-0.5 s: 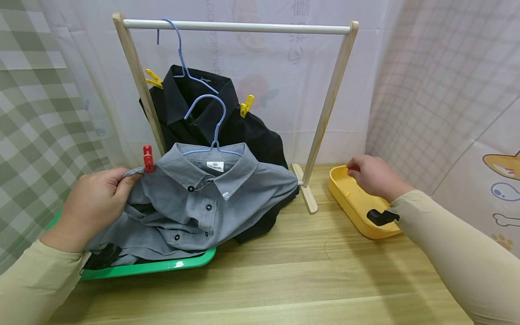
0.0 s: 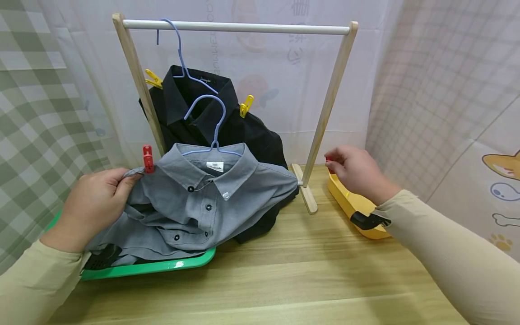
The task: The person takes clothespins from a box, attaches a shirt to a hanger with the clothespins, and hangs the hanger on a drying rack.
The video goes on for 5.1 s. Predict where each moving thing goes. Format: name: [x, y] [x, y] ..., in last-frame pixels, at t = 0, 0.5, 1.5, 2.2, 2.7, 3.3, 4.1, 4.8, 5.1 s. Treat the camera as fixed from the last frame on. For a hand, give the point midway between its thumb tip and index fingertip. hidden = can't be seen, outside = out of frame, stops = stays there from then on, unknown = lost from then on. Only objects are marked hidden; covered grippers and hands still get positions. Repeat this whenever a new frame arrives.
red clothespin: [329, 161] [309, 163] [281, 164] [279, 164] [282, 160] [284, 166] [289, 165] [291, 169] [290, 171]
left hand: [131, 187] [132, 188] [133, 187] [134, 181] [134, 181] [134, 184] [128, 188] [99, 182] [94, 195]
right hand: [332, 163] [314, 161] [291, 162] [288, 163] [288, 158] [285, 178] [289, 176] [292, 179] [291, 181]

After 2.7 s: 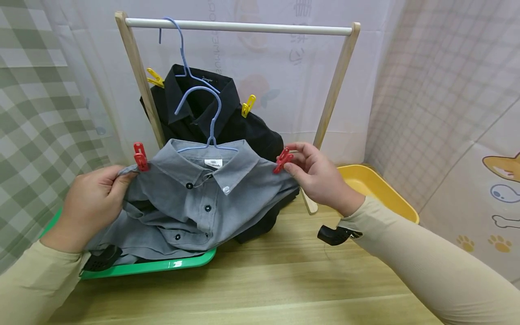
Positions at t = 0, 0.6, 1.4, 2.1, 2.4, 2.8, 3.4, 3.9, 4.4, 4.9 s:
gray shirt on blue hanger: [198, 200] [200, 202] [201, 202] [203, 205] [203, 206] [204, 208] [206, 209] [212, 207] [222, 205] [233, 203]
red clothespin: [283, 160] [285, 166] [290, 166] [291, 170] [291, 171] [290, 174] [294, 176] [301, 175] [313, 174] [328, 169]
left hand: [135, 179] [135, 183] [129, 187] [100, 180] [94, 194] [90, 206] [93, 213] stops
right hand: [289, 158] [286, 179] [290, 176] [292, 180] [291, 181] [292, 185] [295, 186] [301, 185] [314, 183] [328, 178]

